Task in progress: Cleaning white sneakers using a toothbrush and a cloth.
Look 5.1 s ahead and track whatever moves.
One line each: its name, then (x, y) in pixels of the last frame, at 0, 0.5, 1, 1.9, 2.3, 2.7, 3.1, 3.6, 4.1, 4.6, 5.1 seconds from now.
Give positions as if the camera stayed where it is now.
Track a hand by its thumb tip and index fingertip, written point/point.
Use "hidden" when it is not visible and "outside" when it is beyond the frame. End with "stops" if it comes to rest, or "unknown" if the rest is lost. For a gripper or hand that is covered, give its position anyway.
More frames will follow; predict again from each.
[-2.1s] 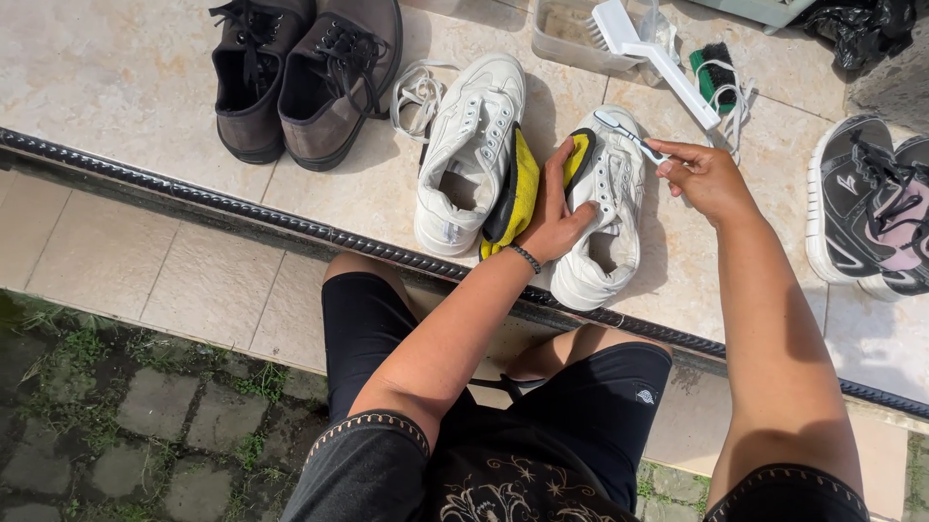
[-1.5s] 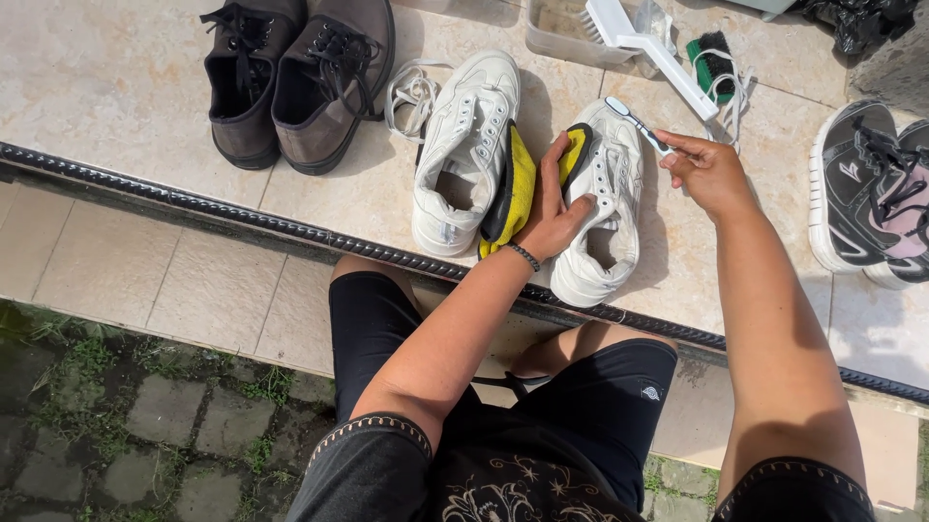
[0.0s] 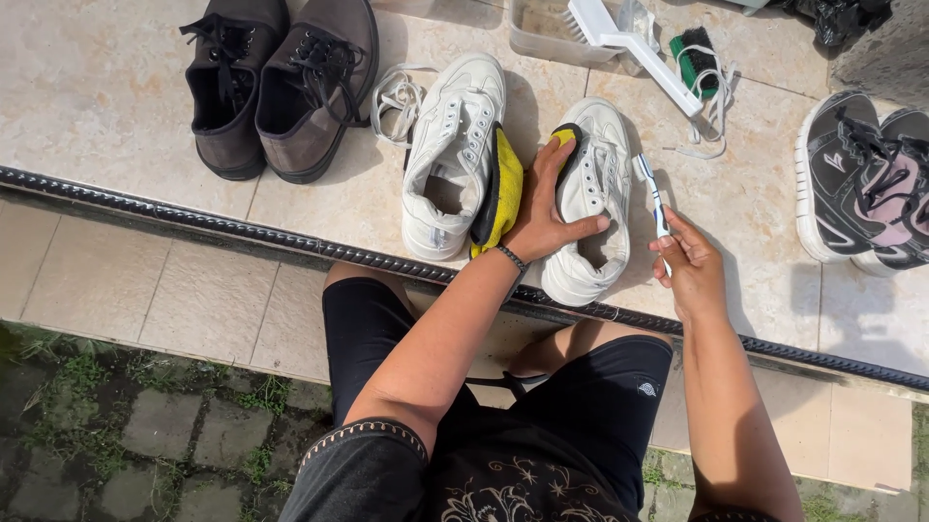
white and blue toothbrush: (656, 203) (638, 177) (632, 162) (626, 226) (636, 172) (641, 182) (622, 244) (617, 262) (620, 262) (620, 261) (632, 222)
left hand: (605, 227)/(573, 144) (584, 208)/(596, 174) (594, 201)/(582, 187) (569, 185)/(557, 188) (568, 183)/(556, 186) (566, 184)/(555, 190) (568, 183)/(556, 189) (569, 174)/(554, 180) (570, 182)/(557, 187) stops
right hand: (664, 238)/(666, 208) (642, 211)/(647, 183) (635, 190)/(641, 163) (629, 268)/(639, 236) (639, 216)/(649, 184) (635, 228)/(648, 199) (617, 290)/(631, 260) (624, 307)/(630, 274) (634, 304)/(635, 270) (647, 297)/(643, 266) (658, 254)/(647, 227)

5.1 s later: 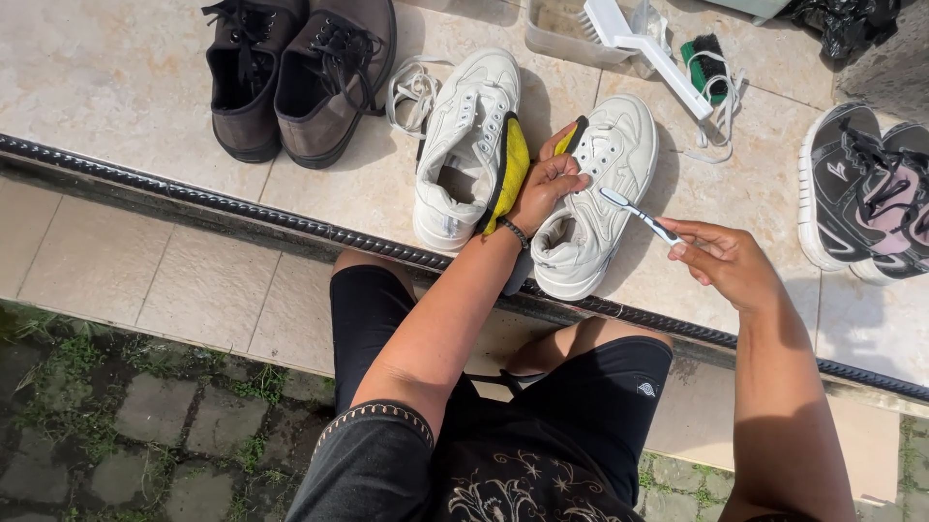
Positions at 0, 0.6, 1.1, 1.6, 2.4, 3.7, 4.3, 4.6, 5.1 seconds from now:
white and blue toothbrush: (646, 219) (641, 203) (658, 176) (658, 190) (660, 203) (629, 215) (641, 233) (648, 240) (636, 214)
right hand: (671, 251)/(660, 225) (672, 234)/(655, 208) (689, 202)/(676, 184) (690, 220)/(677, 196) (687, 236)/(676, 211) (670, 238)/(646, 216) (684, 258)/(661, 239) (687, 267)/(668, 249) (667, 246)/(651, 219)

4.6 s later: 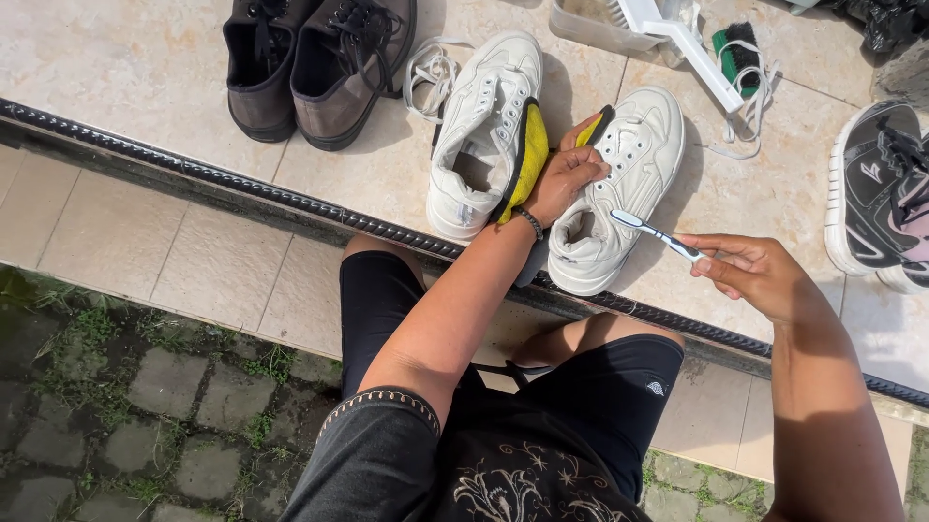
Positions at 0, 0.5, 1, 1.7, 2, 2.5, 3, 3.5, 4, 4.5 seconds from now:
white and blue toothbrush: (660, 236) (650, 210) (634, 210) (649, 223) (646, 238) (653, 256) (650, 256) (638, 257) (651, 245) (669, 210)
right hand: (700, 266)/(681, 246) (680, 244)/(665, 215) (666, 243)/(648, 215) (682, 254)/(665, 229) (685, 273)/(667, 243) (689, 294)/(673, 263) (680, 295)/(667, 266) (652, 297)/(651, 264) (664, 280)/(662, 252) (682, 252)/(685, 223)

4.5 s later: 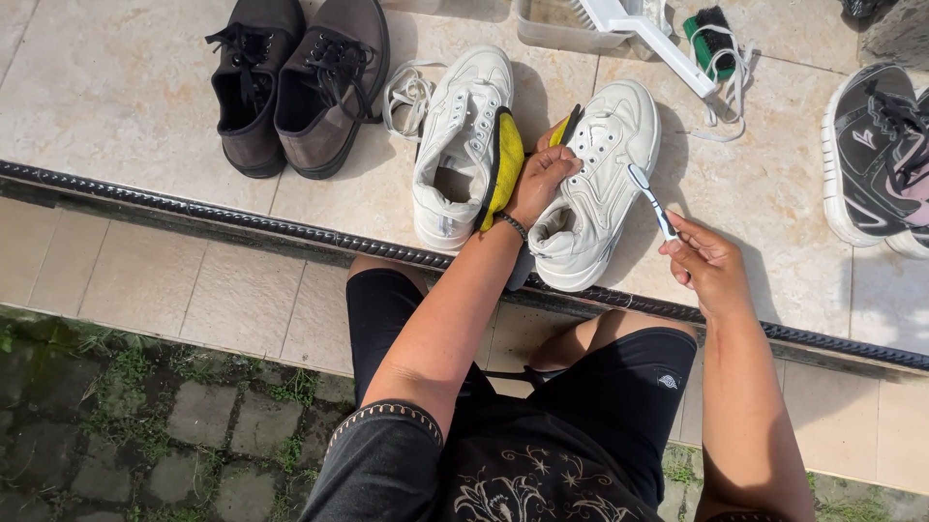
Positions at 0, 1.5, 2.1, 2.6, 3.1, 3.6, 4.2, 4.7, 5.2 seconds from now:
white and blue toothbrush: (655, 204) (654, 182) (681, 152) (666, 119) (670, 148) (681, 144) (666, 105) (667, 96) (687, 128)
right hand: (672, 244)/(673, 215) (667, 220)/(670, 192) (685, 196)/(690, 162) (672, 160)/(676, 125) (684, 194)/(684, 158) (697, 189)/(695, 156) (678, 141)/(674, 106) (686, 128)/(675, 95) (720, 160)/(698, 133)

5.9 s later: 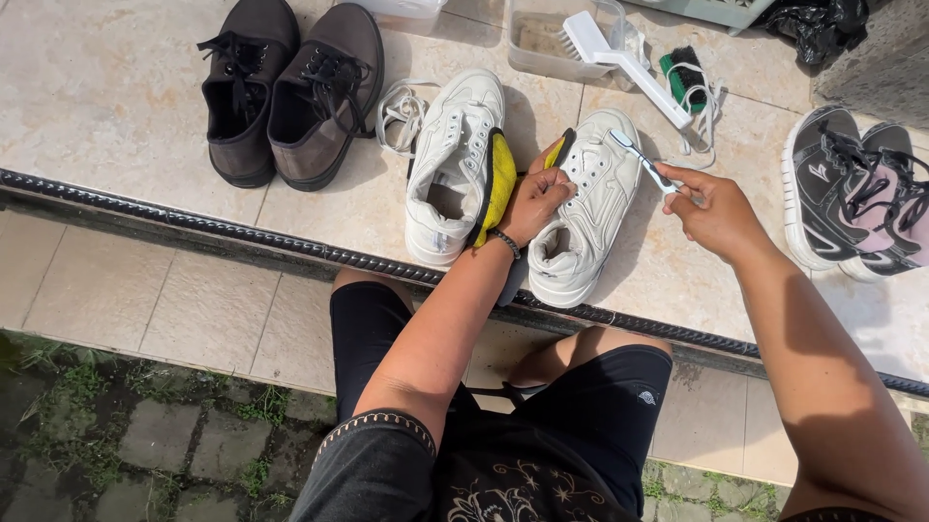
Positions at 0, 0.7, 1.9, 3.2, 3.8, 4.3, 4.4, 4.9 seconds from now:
white and blue toothbrush: (646, 164) (635, 151) (655, 168) (631, 209) (639, 171) (638, 160) (638, 147) (635, 159)
white sneaker: (588, 207) (585, 209) (587, 199) (584, 193) stops
left hand: (573, 187)/(567, 197) (571, 184)/(566, 192) (564, 185)/(575, 166) (592, 215)/(573, 137) (587, 213)/(570, 141) stops
right hand: (674, 199)/(655, 167) (657, 193)/(646, 161) (621, 200)/(627, 196) (642, 244)/(643, 215) (652, 206)/(651, 176) (653, 196)/(650, 167) (652, 182)/(648, 154) (651, 196)/(647, 167)

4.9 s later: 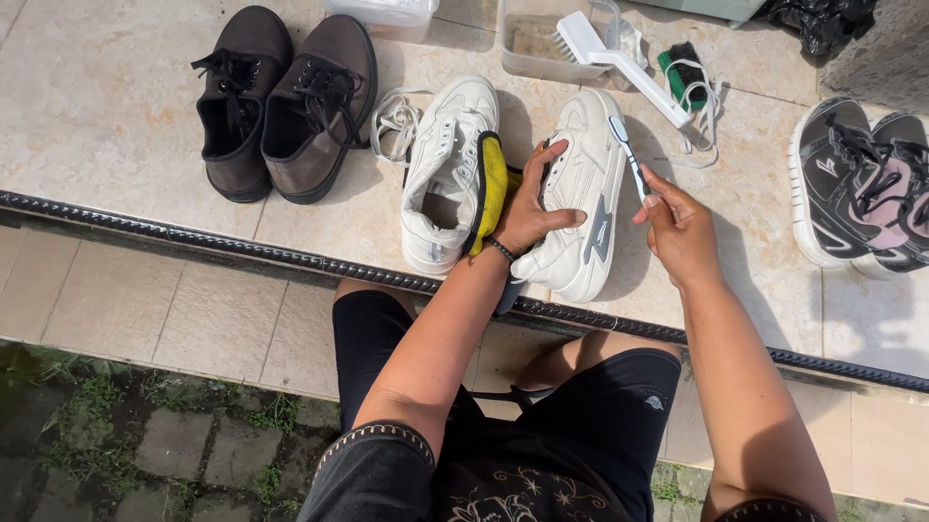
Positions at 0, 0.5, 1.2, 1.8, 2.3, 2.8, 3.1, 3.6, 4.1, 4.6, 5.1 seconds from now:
white and blue toothbrush: (633, 162) (634, 180) (628, 227) (624, 241) (636, 202) (630, 228) (619, 264) (623, 229) (619, 251) (627, 237) (627, 256)
right hand: (651, 200)/(646, 170) (659, 214)/(649, 186) (646, 263)/(642, 234) (639, 281)/(637, 250) (644, 240)/(644, 210) (644, 264)/(642, 235) (640, 301)/(634, 272) (645, 265)/(637, 236) (649, 283)/(637, 258) (652, 268)/(643, 244) (649, 283)/(640, 260)

